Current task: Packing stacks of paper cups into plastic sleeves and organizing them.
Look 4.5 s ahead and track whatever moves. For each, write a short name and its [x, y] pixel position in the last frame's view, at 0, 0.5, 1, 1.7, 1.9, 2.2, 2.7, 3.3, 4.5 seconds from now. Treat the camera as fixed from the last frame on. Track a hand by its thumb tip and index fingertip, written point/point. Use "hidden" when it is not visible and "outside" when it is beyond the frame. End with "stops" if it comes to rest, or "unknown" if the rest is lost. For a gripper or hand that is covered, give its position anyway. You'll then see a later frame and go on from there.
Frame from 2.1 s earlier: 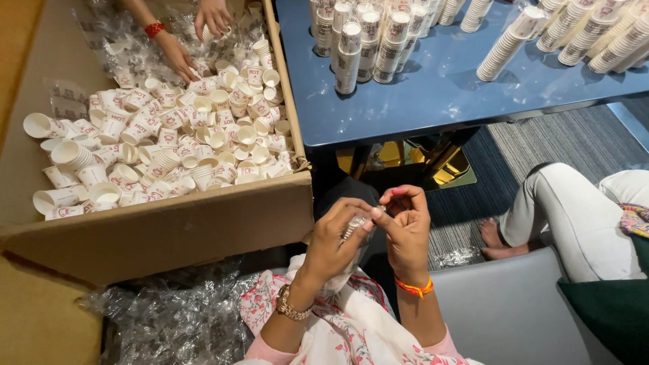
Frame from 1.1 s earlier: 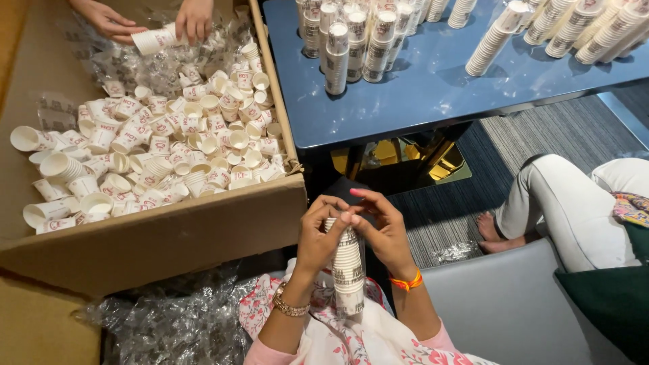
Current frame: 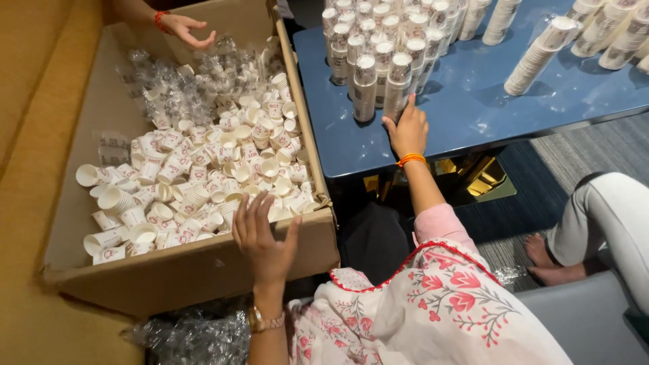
plastic-sleeved stack of paper cups: [396, 89] [380, 89] stops
large cardboard box of loose cups: [191, 164] [183, 160] [185, 166] [188, 178] stops
left hand: [301, 216]/[275, 200] [317, 223]/[282, 223] [297, 253]/[289, 245] [270, 198]/[259, 188] [260, 198]/[250, 186] [256, 188]/[252, 185] [243, 179]/[247, 174] [241, 193]/[228, 183] [236, 156]/[220, 138]
right hand: [383, 118]/[413, 94] [357, 158]/[371, 139] [290, 236]/[302, 237] [283, 217]/[295, 219] [247, 183]/[255, 178] [263, 174]/[256, 170] [264, 191]/[265, 190] [258, 186]/[257, 178] [262, 176]/[254, 151]

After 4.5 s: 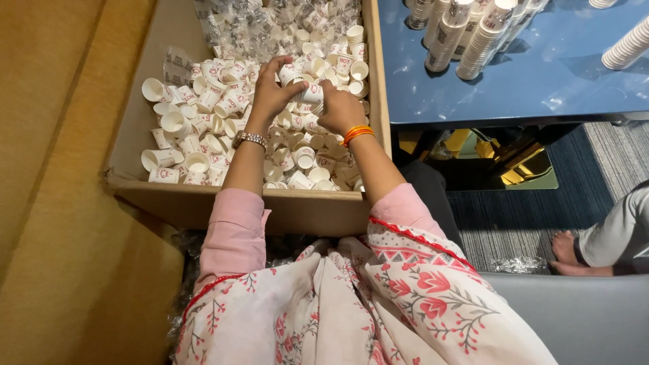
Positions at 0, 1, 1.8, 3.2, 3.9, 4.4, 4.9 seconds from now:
short unwrapped stack of paper cups: [308, 91] [309, 80] [322, 83] [327, 83] [326, 80] [327, 67] [331, 69]
left hand: [304, 86]/[289, 60] [298, 80]/[305, 102] [306, 147]/[302, 139] [307, 99]/[305, 89] [324, 62]/[326, 48] [270, 61]/[276, 49] [327, 109]/[319, 94]
right hand: [327, 114]/[324, 83] [306, 96]/[315, 68] [317, 100]/[328, 61] [329, 98]/[334, 62] [334, 105]/[330, 55] [339, 89]/[334, 51] [343, 85]/[340, 50]

